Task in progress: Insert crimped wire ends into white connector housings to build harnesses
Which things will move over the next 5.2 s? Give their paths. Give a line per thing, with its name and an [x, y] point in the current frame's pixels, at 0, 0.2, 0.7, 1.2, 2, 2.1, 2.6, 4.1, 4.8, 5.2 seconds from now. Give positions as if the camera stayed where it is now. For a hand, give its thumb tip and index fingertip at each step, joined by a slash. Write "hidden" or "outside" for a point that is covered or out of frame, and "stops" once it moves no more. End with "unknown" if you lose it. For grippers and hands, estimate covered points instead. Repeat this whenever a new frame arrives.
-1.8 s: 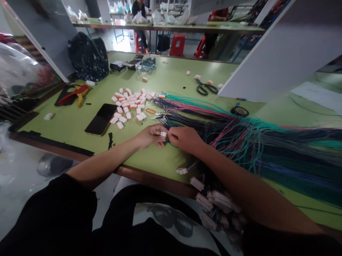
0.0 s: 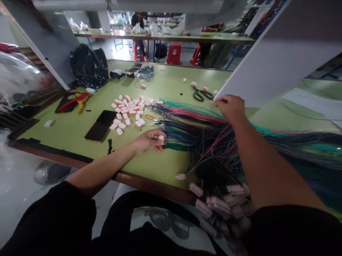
pink crimped wire: [218, 100] [224, 99] [228, 105] [224, 107] [167, 134] [172, 135] [170, 137] [168, 138] stops
right hand: [218, 101]/[213, 101] [226, 100]/[223, 98] [229, 108]/[227, 107] [226, 107]/[225, 109] [170, 138]/[167, 137] [173, 137]/[171, 138] [174, 137]/[174, 141] [171, 139]/[170, 142] [170, 139]/[171, 142] [169, 140]/[169, 144]

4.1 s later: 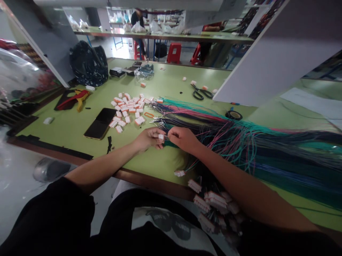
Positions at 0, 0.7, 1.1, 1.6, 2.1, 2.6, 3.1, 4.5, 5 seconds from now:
teal crimped wire: hidden hidden hidden hidden hidden hidden [200, 97] [171, 132] [172, 135]
right hand: [170, 136]/[170, 140] [170, 136]/[171, 139] [169, 138]/[169, 141] [170, 137]/[170, 139] [170, 137]/[171, 140] [169, 136]/[169, 140] [200, 101]/[196, 104] [172, 134]/[168, 135] [174, 134]/[173, 137]

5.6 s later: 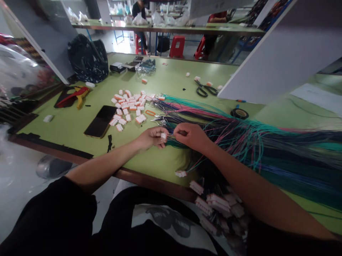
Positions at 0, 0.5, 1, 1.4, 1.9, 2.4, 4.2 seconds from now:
white connector housing with wires: [164, 135] [163, 136] [164, 136] [165, 137] [166, 137] [187, 113] [212, 109]
black tape roll: [239, 114] [239, 114] [239, 114] [239, 114] [239, 114] [239, 114] [247, 103]
left hand: [170, 141]/[166, 136] [170, 141]/[166, 137] [170, 141]/[167, 136] [170, 142]/[168, 136] [171, 141]/[169, 134] [186, 116]/[191, 108] [206, 117]/[204, 120]
right hand: [177, 134]/[176, 137] [177, 135]/[177, 138] [173, 137]/[172, 140] [173, 136]/[173, 139] [175, 131]/[173, 132] [189, 130]/[185, 134] [250, 111]/[243, 108]

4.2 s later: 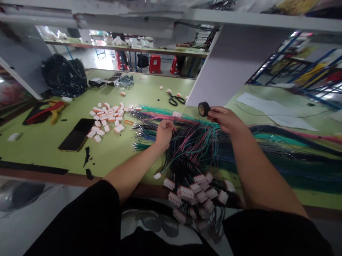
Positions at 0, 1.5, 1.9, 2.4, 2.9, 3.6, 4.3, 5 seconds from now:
white connector housing with wires: [177, 114] [186, 116] [185, 118] [195, 117] [193, 125] [193, 123] [177, 111] [169, 114]
black tape roll: [204, 109] [184, 127] [175, 117] [186, 129] [182, 135] [180, 132] hidden hidden
left hand: [173, 121]/[173, 124] [179, 124]/[179, 128] [182, 123]/[174, 127] [185, 131]/[181, 128] [186, 122]/[183, 126] [184, 131]/[182, 131] [175, 125]/[178, 126] unknown
right hand: [204, 114]/[201, 112] [184, 129]/[180, 128] [180, 124]/[175, 123] [184, 118]/[182, 121] [185, 127]/[186, 129] [184, 124]/[188, 129] [173, 131]/[172, 135] [167, 125]/[165, 123]

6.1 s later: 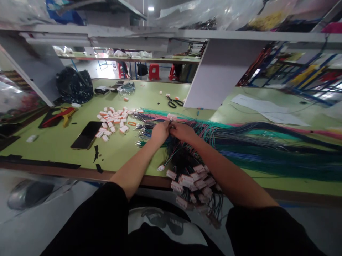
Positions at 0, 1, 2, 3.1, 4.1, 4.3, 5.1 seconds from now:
black tape roll: [172, 128] hidden [200, 118] stops
white and orange connector housing: [123, 129] [123, 129] [123, 129] hidden [140, 135] [141, 136] [142, 133]
right hand: [170, 130]/[167, 130] [204, 113]/[209, 109] [160, 125]/[159, 129] [151, 139]/[151, 140] stops

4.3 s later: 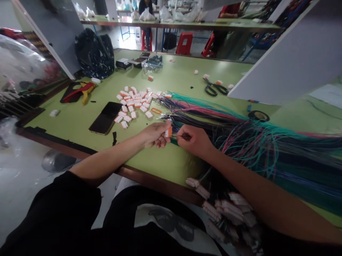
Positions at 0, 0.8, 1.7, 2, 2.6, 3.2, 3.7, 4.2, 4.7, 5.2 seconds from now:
white and orange connector housing: [168, 132] [171, 128] [171, 135] [171, 135] [170, 136] [170, 135] [164, 139] [165, 142] [166, 133] [169, 130]
dark green crimped wire: [176, 137] [178, 135] [176, 138] [175, 138] [175, 138] [175, 137] [173, 141] [175, 144] [175, 138] hidden
left hand: [172, 120]/[171, 132] [172, 132]/[176, 125] [173, 136]/[174, 134] [173, 136]/[174, 134] [174, 137]/[173, 134] [175, 135]/[173, 132] [170, 144]/[167, 137] [170, 149]/[167, 143] [171, 139]/[170, 132] [172, 136]/[172, 128]
right hand: [180, 138]/[181, 141] [182, 137]/[183, 139] [178, 138]/[178, 143] [178, 138]/[177, 143] [178, 138]/[178, 144] [178, 140]/[178, 143] [182, 132]/[180, 133] [181, 134]/[180, 134] [182, 129]/[182, 130] [180, 135]/[180, 137]

